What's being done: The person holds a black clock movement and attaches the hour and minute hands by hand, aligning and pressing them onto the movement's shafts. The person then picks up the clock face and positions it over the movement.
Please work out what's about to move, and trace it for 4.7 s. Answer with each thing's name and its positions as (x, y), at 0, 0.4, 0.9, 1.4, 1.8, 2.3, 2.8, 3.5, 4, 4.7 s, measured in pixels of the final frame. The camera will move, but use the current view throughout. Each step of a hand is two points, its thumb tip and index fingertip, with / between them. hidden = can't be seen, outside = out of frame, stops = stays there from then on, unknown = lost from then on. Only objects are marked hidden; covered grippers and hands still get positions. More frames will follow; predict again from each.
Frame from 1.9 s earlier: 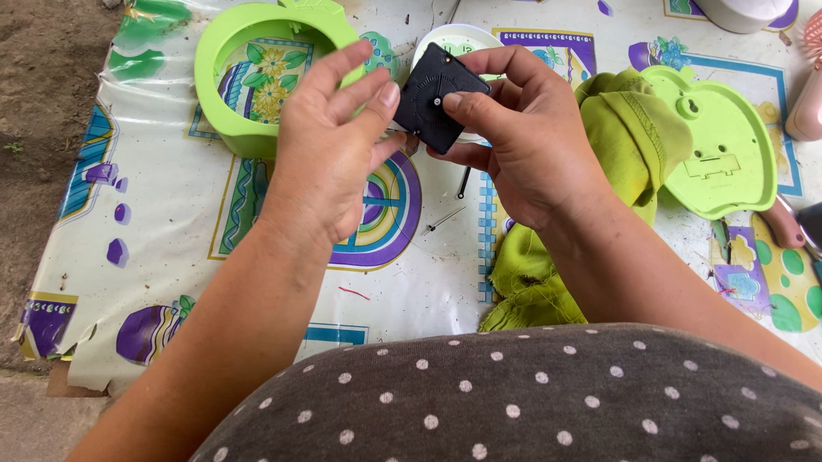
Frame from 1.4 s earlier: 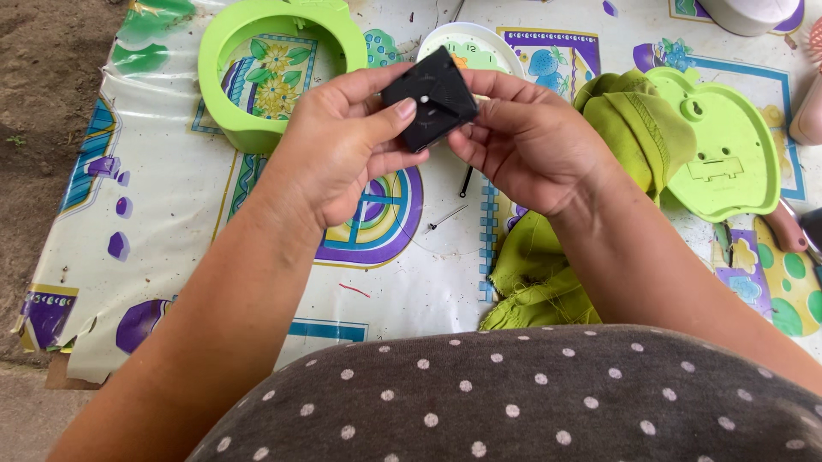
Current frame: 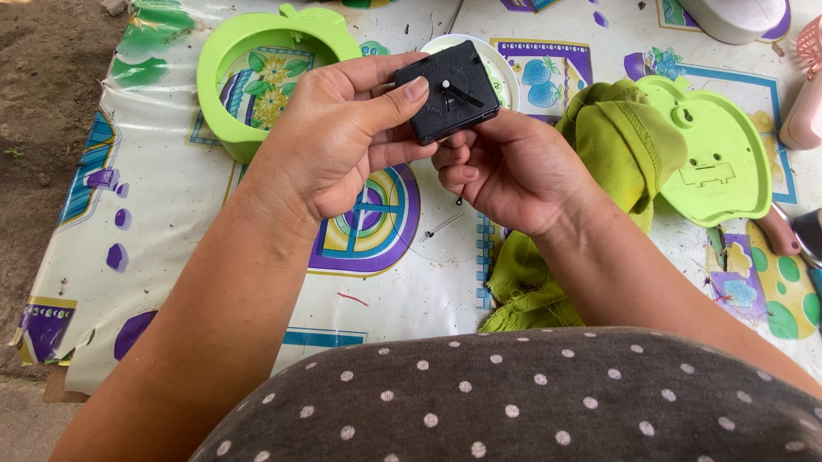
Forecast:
black square clock movement: (446, 91) (442, 87) (443, 86) (439, 84) (450, 89) (430, 80) (431, 79) (451, 104) (436, 96) (436, 94)
short black hour hand: (465, 95) (460, 89) (462, 87) (459, 87) (467, 90) (452, 86) (442, 89) (466, 89) (455, 98) (457, 90)
left hand: (416, 85)/(431, 65) (413, 78)/(425, 63) (412, 76)/(427, 63) (407, 73)/(423, 58) (411, 72)/(433, 62) (405, 72)/(407, 50) (406, 71)/(407, 50) (428, 93)/(436, 73) (414, 84)/(419, 66) (408, 84)/(413, 68)
right hand: (469, 106)/(456, 117) (471, 107)/(455, 114) (477, 108)/(459, 119) (496, 93)/(463, 104) (473, 107)/(458, 107) (469, 88)/(473, 76) (450, 109)/(460, 102) (481, 76)/(479, 70) (473, 115)/(486, 113) (477, 87)/(483, 62)

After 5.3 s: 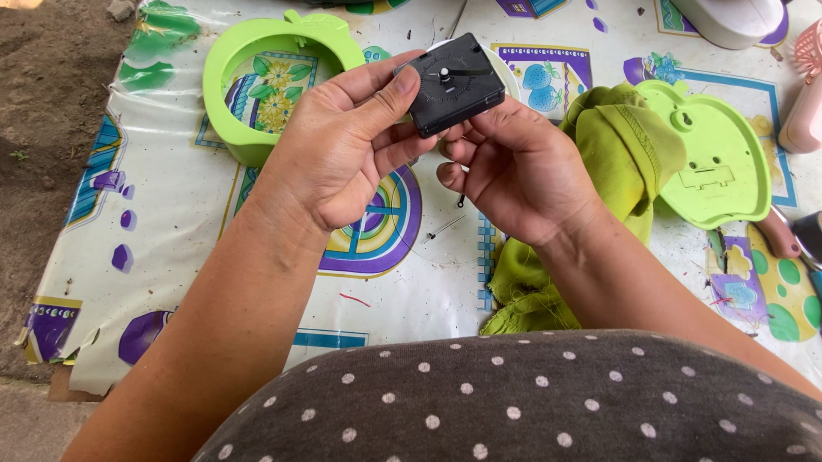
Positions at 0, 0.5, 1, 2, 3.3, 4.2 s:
black square clock movement: (452, 85) (456, 89) (431, 65) (421, 66) stops
short black hour hand: (467, 73) (476, 80) (450, 56) (442, 68) (423, 53) (424, 56)
long black minute hand: (461, 198) (461, 198) (461, 198) hidden (427, 69) (426, 104)
left hand: (404, 75)/(425, 59) (412, 79)/(430, 63) (391, 59)/(402, 39) (388, 49)/(404, 50) (402, 61)/(394, 43) (417, 72)/(397, 41)
right hand: (483, 105)/(463, 108) (483, 106)/(482, 134) (504, 95)/(480, 120) (489, 192)/(475, 180) (451, 74)/(498, 79) (442, 72)/(480, 70)

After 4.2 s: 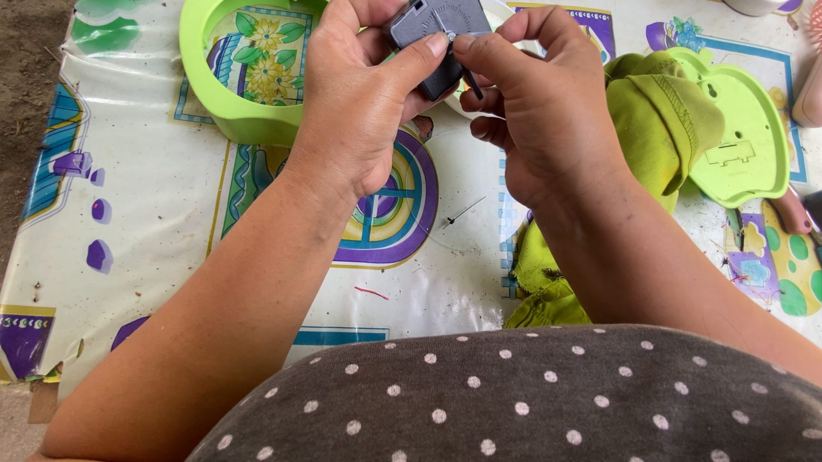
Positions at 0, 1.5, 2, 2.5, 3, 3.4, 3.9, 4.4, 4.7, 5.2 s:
black square clock movement: (438, 38) (460, 36) (468, 38) (465, 31) (468, 35) (464, 31) (460, 29) (461, 39) (458, 50) (459, 54)
short black hour hand: (439, 22) (484, 28) (492, 31) (487, 20) (490, 27) (488, 22) (482, 22) (483, 47) (480, 62) (479, 67)
long black minute hand: (469, 77) (461, 57) (473, 60) (468, 50) (471, 54) (468, 51) (462, 48) (460, 72) (458, 84) (456, 89)
left hand: (432, 41)/(408, 4) (417, 9)/(439, 18) (427, 18)/(434, 18) (414, 7)/(428, 13) (416, 7)/(434, 14) (413, 4)/(431, 15) (407, 1)/(425, 12) (425, 19)/(433, 5) (425, 24)/(434, 7) (422, 28)/(434, 4)
right hand: (464, 41)/(506, 39) (491, 67)/(474, 67) (484, 46)/(479, 78) (488, 47)/(463, 64) (482, 46)/(455, 73) (486, 43)/(459, 65) (492, 62)/(464, 72) (485, 62)/(467, 74) (479, 72)/(447, 85) (477, 74)/(466, 101)

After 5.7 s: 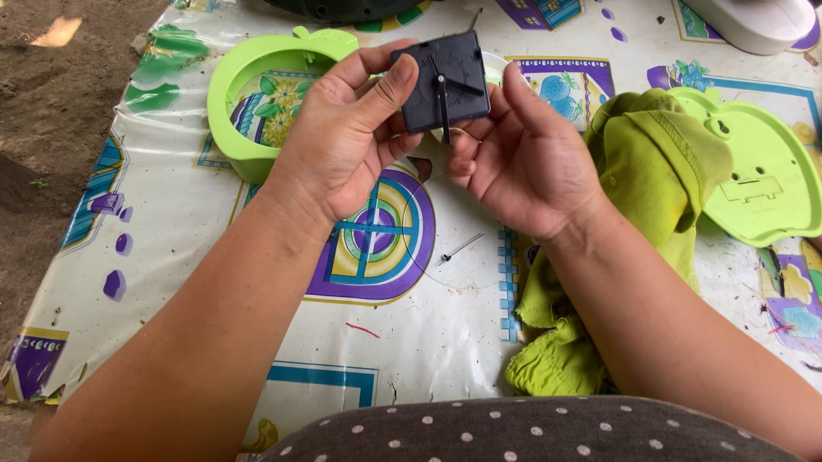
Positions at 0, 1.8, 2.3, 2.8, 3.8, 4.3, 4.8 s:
black square clock movement: (442, 82) (437, 97) (424, 96) (411, 94) (449, 102) (445, 103) (452, 105)
long black minute hand: (443, 110) (468, 94) hidden hidden hidden hidden hidden
thin second hand: (460, 248) (460, 248) (464, 241) (458, 113) (466, 96) (466, 98) hidden
left hand: (402, 65)/(412, 51) (408, 70)/(407, 71) unknown
right hand: (521, 71)/(476, 94) (471, 103)/(492, 94) (462, 266)/(453, 244) (464, 125)/(472, 110) (482, 116)/(502, 104) (479, 116)/(499, 103) (490, 109)/(510, 111)

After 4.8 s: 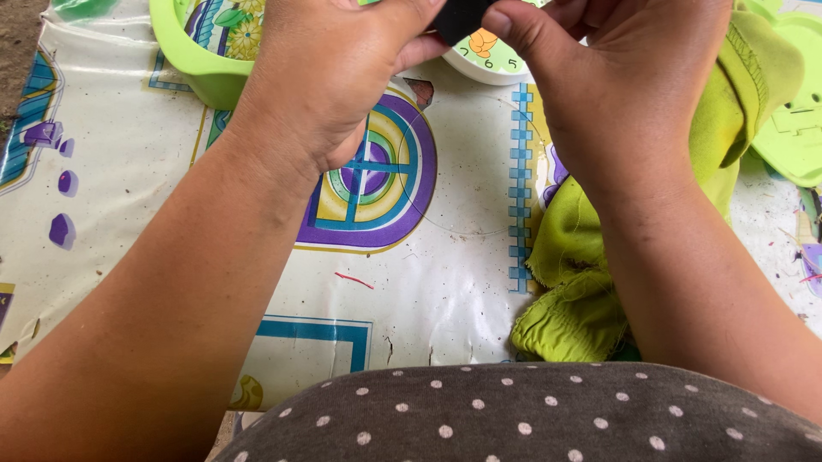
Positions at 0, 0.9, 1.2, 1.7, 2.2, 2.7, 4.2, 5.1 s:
black square clock movement: (462, 17) (462, 18) (464, 20) (488, 18) (496, 17) (487, 17) (486, 11) (486, 21)
long black minute hand: hidden hidden hidden (503, 63) (511, 66) (505, 49) (498, 33) (465, 56)
thin second hand: hidden hidden hidden (486, 5) (499, 10) (494, 6) (478, 46) (457, 61)
left hand: outside (469, 2)/(456, 12) (467, 9)/(461, 1) (464, 16)/(466, 2) (475, 34)/outside (457, 9)/outside (457, 11)/outside (446, 16)/outside
right hand: (508, 23)/(533, 25) (505, 31)/(537, 22) (511, 20)/outside (488, 28)/outside (494, 32)/outside (510, 21)/outside (514, 20)/outside (511, 44)/outside

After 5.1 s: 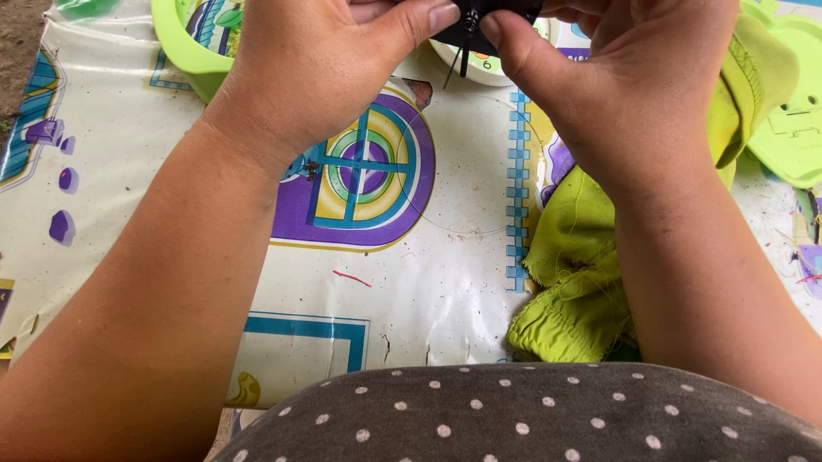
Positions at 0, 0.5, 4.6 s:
black square clock movement: (485, 18) (492, 15) (498, 4)

